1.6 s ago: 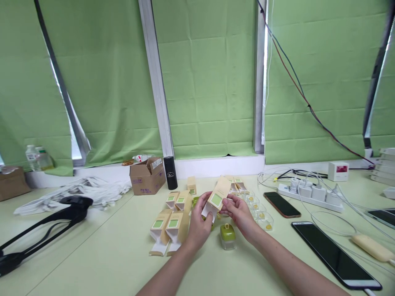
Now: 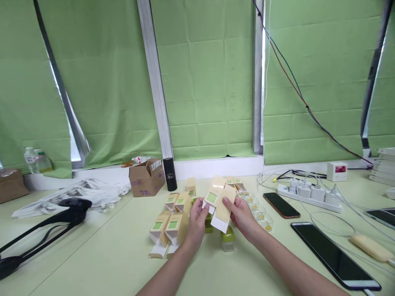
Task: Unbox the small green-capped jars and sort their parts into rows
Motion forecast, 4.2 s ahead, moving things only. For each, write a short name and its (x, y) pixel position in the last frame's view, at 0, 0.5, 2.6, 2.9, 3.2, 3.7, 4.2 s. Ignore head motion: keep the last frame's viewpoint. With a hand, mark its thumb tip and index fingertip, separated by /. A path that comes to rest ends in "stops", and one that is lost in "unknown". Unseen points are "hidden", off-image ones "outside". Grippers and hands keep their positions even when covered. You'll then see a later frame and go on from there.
cream carton with green label: (220, 202) (221, 202) (205, 183) (209, 185) (214, 187) stops
left hand: (211, 203)/(211, 204) (205, 201)/(209, 206) (207, 181)/(201, 180) unknown
right hand: (224, 198)/(219, 200) (225, 198)/(221, 198) (235, 210)/(233, 206) (235, 210)/(232, 207) (235, 212)/(232, 210) (231, 244)/(223, 227) (228, 235)/(225, 226)

